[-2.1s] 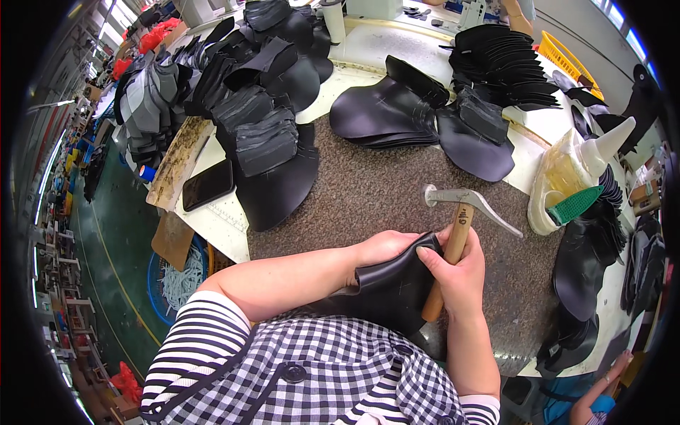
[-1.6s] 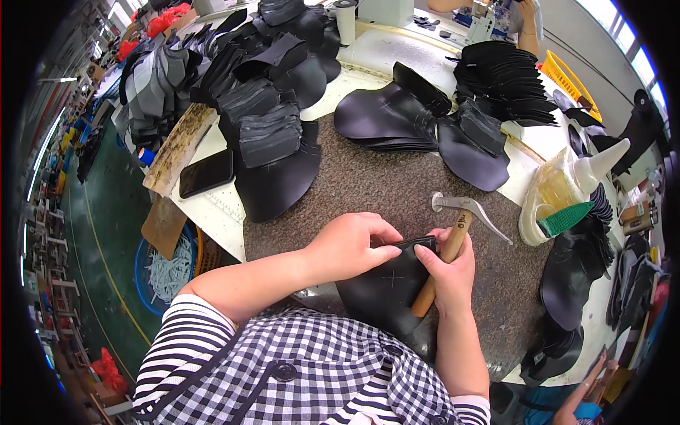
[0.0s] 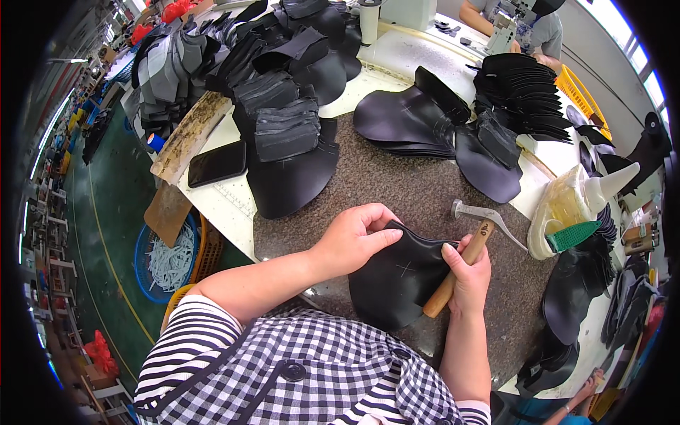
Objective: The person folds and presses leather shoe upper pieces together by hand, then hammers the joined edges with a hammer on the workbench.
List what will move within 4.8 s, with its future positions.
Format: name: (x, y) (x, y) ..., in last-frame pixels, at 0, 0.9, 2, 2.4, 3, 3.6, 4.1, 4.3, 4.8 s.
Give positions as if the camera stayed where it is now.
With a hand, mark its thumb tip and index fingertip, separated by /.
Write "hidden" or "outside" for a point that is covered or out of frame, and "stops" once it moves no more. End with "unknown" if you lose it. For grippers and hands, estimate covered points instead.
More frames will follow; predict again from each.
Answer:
wooden-handled hammer: (473, 251) (471, 248) (487, 234) (479, 242) (478, 258) stops
black leather shoe upper: (399, 279) (394, 279) (383, 278) (366, 273) (346, 274) (372, 282) (394, 161) (428, 124) (413, 122)
left hand: (398, 236)/(399, 230) (413, 251)/(412, 234) (389, 244)/(387, 232) (365, 241)/(363, 225) (354, 235)/(351, 214) (344, 248)/(355, 244) (413, 111)/(414, 96) (425, 100)/(405, 58) (322, 120)/(323, 105)
right hand: (444, 247)/(464, 240) (441, 248)/(460, 240) (475, 241)/(487, 233) (474, 251)/(487, 239) (369, 239)/(376, 234) (414, 259)/(419, 255) (429, 244)/(455, 220) (425, 251)/(441, 225) (418, 247)/(419, 239)

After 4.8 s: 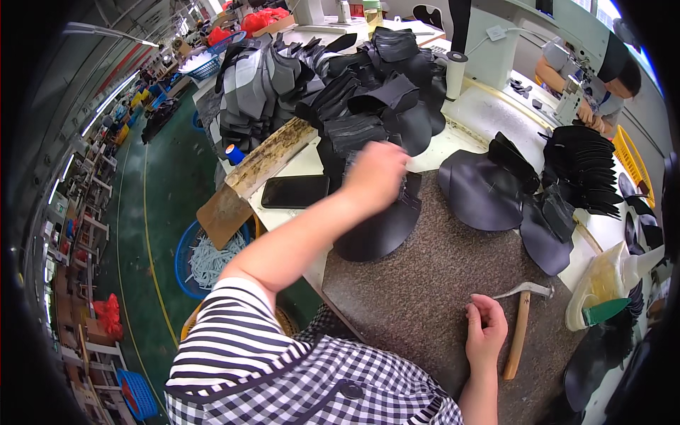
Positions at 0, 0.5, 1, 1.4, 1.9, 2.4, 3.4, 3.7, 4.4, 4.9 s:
wooden-handled hammer: (521, 322) (521, 322) (521, 322) (521, 322) (521, 322) (527, 319) (513, 324) (509, 326) (509, 318) (505, 325)
black leather shoe upper: hidden hidden (379, 263) (408, 317) (425, 336) (434, 336) (441, 337) stops
stack of black leather shoe uppers: (377, 210) (380, 239) (386, 244) (398, 226) (394, 218) stops
left hand: (408, 174)/(410, 159) (391, 201)/(396, 180) (397, 207)/(401, 188) (418, 210)/(429, 189) (462, 305)/(461, 299) (464, 302)/(466, 296) (464, 304)/(471, 298) (465, 301)/(472, 295) (462, 311)/(471, 299) (457, 310)/(462, 301)
right hand: (472, 307)/(475, 300) (416, 231)/(425, 213) (419, 240)/(428, 233) (458, 294)/(468, 286) (467, 325)/(484, 313) (516, 332)/(531, 316) (501, 330)/(508, 322) (498, 332)/(505, 322) (500, 325)/(505, 316) (501, 335)/(505, 324)

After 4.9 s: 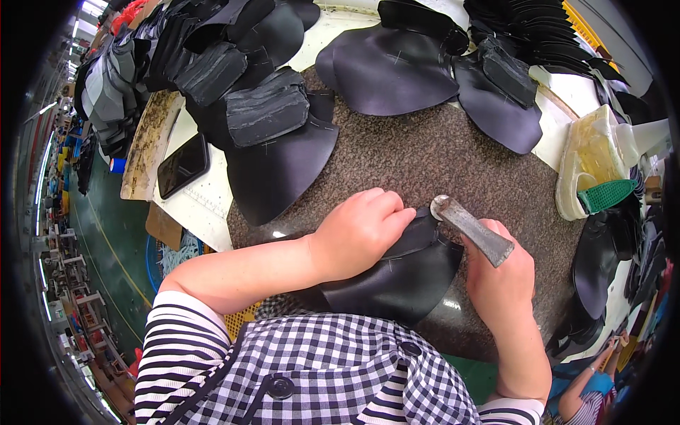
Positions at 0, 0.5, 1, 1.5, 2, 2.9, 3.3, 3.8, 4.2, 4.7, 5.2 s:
wooden-handled hammer: (476, 239) (475, 240) (457, 250) (473, 249) (450, 254) (473, 251) (473, 255) (448, 263) (440, 267) (439, 263) (425, 269)
black leather shoe upper: (398, 274) (400, 280) (394, 288) (392, 283) (382, 283) (417, 274) (417, 277) (409, 282) (404, 282) (401, 282) (397, 286)
left hand: (403, 231)/(406, 217) (402, 233)/(407, 219) (394, 244)/(395, 234) (381, 252)/(390, 234) (376, 245)/(380, 231) (397, 243)/(405, 228) (390, 250)/(404, 230) (373, 250)/(388, 230) (362, 254)/(379, 234) (358, 257)/(373, 238) (351, 260)/(370, 242)
right hand: (476, 248)/(477, 235) (468, 246)/(470, 236) (456, 261)/(457, 246) (457, 257)/(460, 241) (446, 269)/(446, 256) (460, 255)/(466, 247) (456, 267)/(456, 254) (445, 273)/(444, 261) (441, 276)/(438, 262) (434, 275)/(434, 262) (425, 277)/(423, 264)

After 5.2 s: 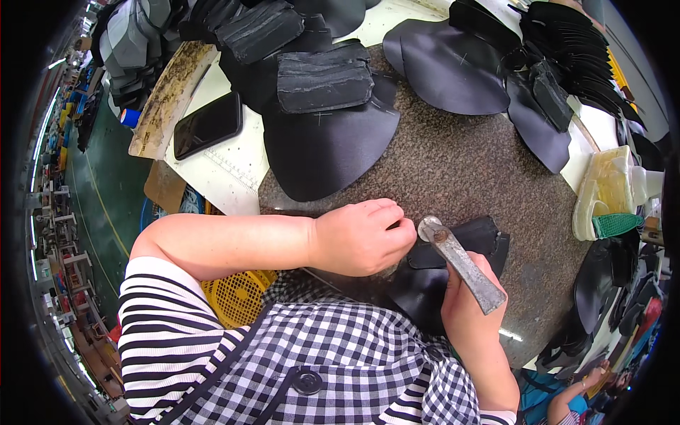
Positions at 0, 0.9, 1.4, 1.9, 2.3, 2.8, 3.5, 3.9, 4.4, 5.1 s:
wooden-handled hammer: (461, 267) (481, 257) (542, 279) (544, 295) stops
black leather shoe upper: (431, 280) (438, 277) (453, 268) (444, 294) (432, 276) (422, 252) (417, 258) (415, 253) (434, 255) (441, 245)
left hand: (387, 250)/(411, 233) (382, 269)/(413, 251) (447, 234)/(467, 189) (452, 271)/(466, 261) (418, 249)/(433, 235) (418, 227)/(432, 197) (427, 219)/(422, 211) (423, 212)/(422, 205) (453, 228)/(458, 217) (453, 254)/(476, 230)
right hand: (456, 274)/(459, 261) (472, 264)/(478, 254) (534, 284)/(549, 276) (484, 284)/(486, 266) (476, 254)/(485, 236) (457, 233)/(471, 208) (467, 232)/(471, 229) (467, 230)/(471, 220) (478, 233)/(489, 218) (489, 216)/(500, 198)

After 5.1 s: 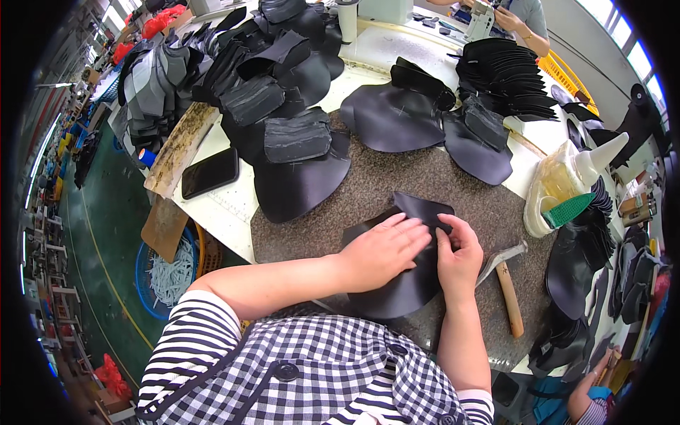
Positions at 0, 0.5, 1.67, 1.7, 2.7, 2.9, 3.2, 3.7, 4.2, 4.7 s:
wooden-handled hammer: (507, 289) (507, 289) (507, 289) (507, 289) (507, 289) (507, 289) (507, 289) (481, 282) (468, 293) (477, 291)
black leather shoe upper: (401, 261) (397, 261) (478, 194) stops
black leather shoe upper: hidden hidden (332, 246) (332, 248) (378, 279) (383, 292) (392, 290) (393, 289) (396, 287) (401, 293)
stack of black leather shoe uppers: (300, 164) (300, 164) (337, 227) (337, 228) (320, 177) stops
left hand: (409, 264)/(425, 241) (403, 262)/(414, 220) (334, 179)/(329, 173) (335, 179)/(329, 175) (401, 226)/(401, 214) (412, 261)/(410, 250) (425, 251)/(423, 242) (423, 252)/(424, 245) (425, 252)/(429, 247) (414, 265)/(431, 251)
right hand: (439, 232)/(445, 214) (440, 235)/(449, 220) (366, 218)/(387, 213) (369, 219)/(390, 214) (414, 257)/(426, 249) (420, 270)/(440, 257) (454, 277)/(476, 255) (476, 299)/(483, 289) (458, 308)/(468, 295) (466, 305)/(474, 295)

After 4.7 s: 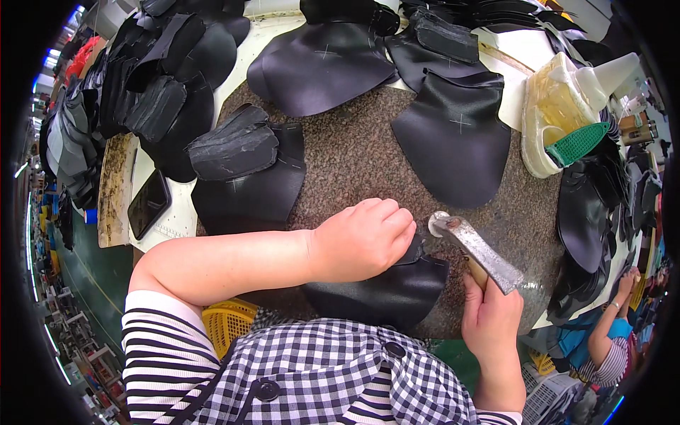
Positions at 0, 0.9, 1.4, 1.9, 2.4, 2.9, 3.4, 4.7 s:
wooden-handled hammer: (478, 266) (470, 267) (463, 263) (467, 265) (501, 231) (481, 250) (476, 255) (447, 269)
black leather shoe upper: (382, 287) (391, 289) (382, 283) (383, 285) (426, 262) (430, 275) (425, 281) (414, 283)
left hand: (391, 247)/(409, 225) (381, 258)/(395, 235) (369, 250)/(383, 232) (363, 254)/(375, 234) (400, 227)/(405, 218) (403, 246)/(405, 232) (399, 256)/(412, 236) (360, 259)/(379, 236)
right hand: (467, 283)/(475, 268) (459, 290)/(464, 267) (457, 288)/(460, 266) (449, 288)/(451, 268) (489, 257)/(495, 252) (474, 272)/(477, 262) (470, 274)/(475, 259) (444, 297)/(446, 276)

